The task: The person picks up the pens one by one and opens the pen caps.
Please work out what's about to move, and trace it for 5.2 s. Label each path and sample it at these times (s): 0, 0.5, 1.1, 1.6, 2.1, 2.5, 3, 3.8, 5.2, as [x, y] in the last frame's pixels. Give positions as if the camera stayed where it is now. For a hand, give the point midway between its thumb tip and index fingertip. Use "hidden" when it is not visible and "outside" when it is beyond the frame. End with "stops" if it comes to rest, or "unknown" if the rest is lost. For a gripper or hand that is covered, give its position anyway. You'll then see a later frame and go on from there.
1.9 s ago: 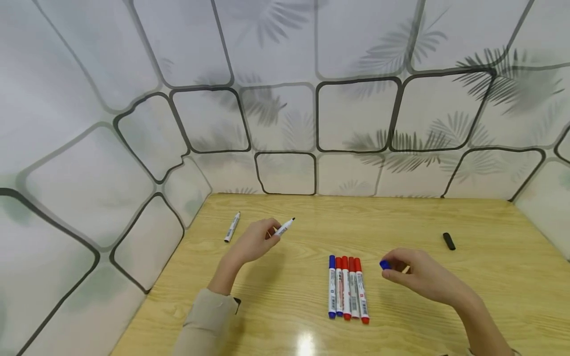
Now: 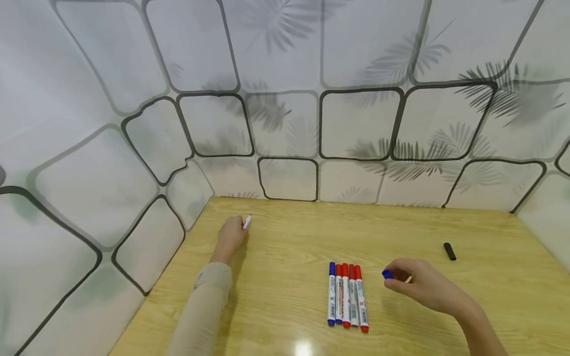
blue marker cap: [387, 274] [389, 275] [388, 274] [389, 274] [393, 270] [407, 261] [440, 249] [462, 243] [457, 249]
left hand: [244, 230] [241, 228] [234, 225] [233, 226] [235, 221] [240, 216] [249, 219] [261, 228] [270, 232]
right hand: [381, 279] [382, 280] [382, 280] [382, 279] [387, 275] [402, 265] [432, 252] [461, 246] [459, 246]

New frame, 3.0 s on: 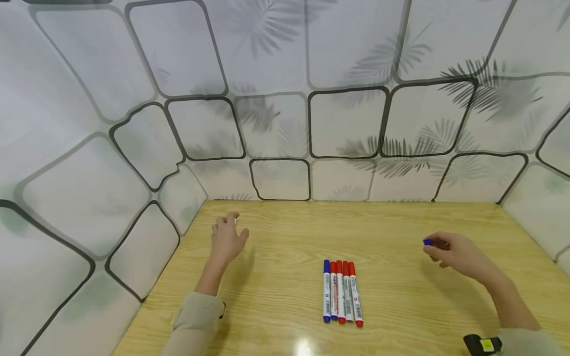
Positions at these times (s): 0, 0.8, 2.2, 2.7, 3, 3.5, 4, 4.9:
blue marker cap: [428, 242] [451, 236] [446, 242] stops
left hand: [242, 221] [254, 229] [263, 233] [264, 234] [264, 234] [266, 234] [271, 235] [300, 245]
right hand: [421, 246] [449, 239] [448, 240] unknown

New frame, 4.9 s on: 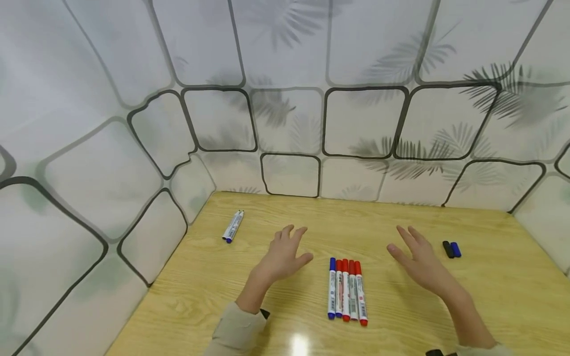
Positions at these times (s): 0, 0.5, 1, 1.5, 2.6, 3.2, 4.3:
white marker with blue end: [332, 292] [332, 292] [332, 292] [332, 291] [319, 284] [316, 264] [328, 253]
blue marker cap: [333, 264] [333, 264] [333, 264] [333, 264] [332, 266] [329, 244] [350, 237]
left hand: [309, 242] [326, 268] [333, 277] [330, 281] [318, 283] [314, 267] [334, 250]
right hand: [393, 235] [382, 239] [382, 243] [384, 246] [381, 253] stops

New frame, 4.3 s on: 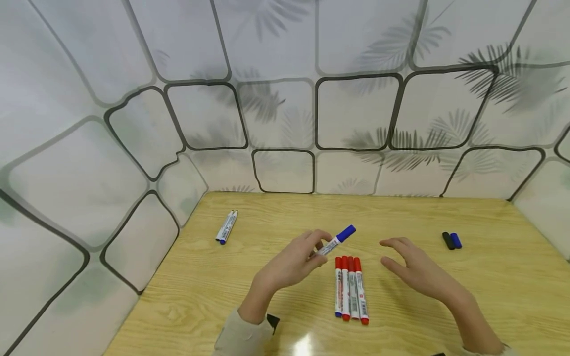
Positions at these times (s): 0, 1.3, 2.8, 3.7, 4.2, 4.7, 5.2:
white marker with blue end: [324, 251] [332, 257] [335, 272] [336, 272] [335, 274] [336, 277] [341, 276]
blue marker cap: [346, 233] [356, 247] [358, 275] [357, 276] [356, 276] [352, 279] [359, 277]
left hand: [330, 249] [335, 261] [338, 274] [341, 276] [341, 277] [335, 279] [341, 280]
right hand: [379, 251] [368, 250] [348, 277] [347, 278] [347, 280] [348, 286] [357, 284]

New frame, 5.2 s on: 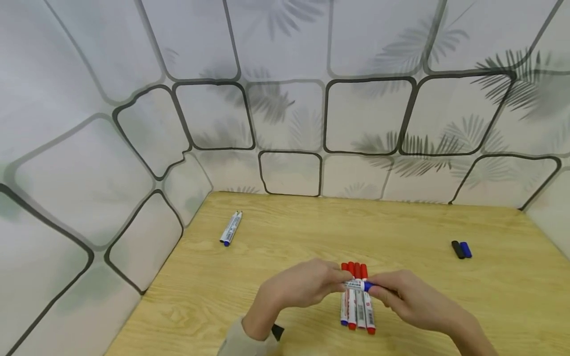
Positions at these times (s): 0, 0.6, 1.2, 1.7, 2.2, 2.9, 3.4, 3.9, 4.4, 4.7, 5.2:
white marker with blue end: [349, 284] [355, 288] [353, 291] [353, 291] [330, 274] [300, 251] [294, 245] [292, 243] [288, 238] [282, 233] [264, 224]
blue marker cap: [369, 286] [377, 291] [375, 292] [375, 292] [397, 279] [425, 260] [431, 255] [431, 257] [430, 257] [429, 257] [425, 258]

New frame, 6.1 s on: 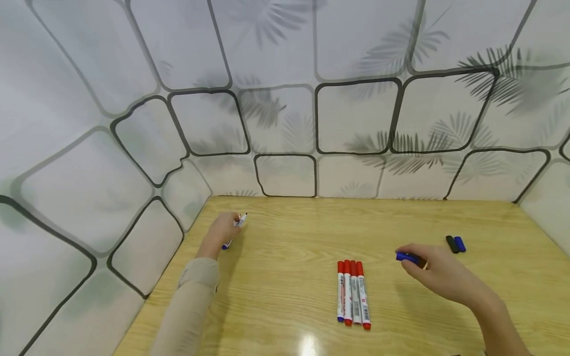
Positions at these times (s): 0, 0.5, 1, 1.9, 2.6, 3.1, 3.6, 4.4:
blue marker cap: [409, 258] [408, 257] [408, 258] [408, 258] [410, 257] [415, 254] [428, 249] [443, 233]
left hand: [240, 224] [235, 228] [237, 227] [238, 227] [245, 219] [255, 220] stops
right hand: [396, 258] [396, 259] [397, 259] [396, 259] [398, 258] [406, 254] [418, 250] [438, 233]

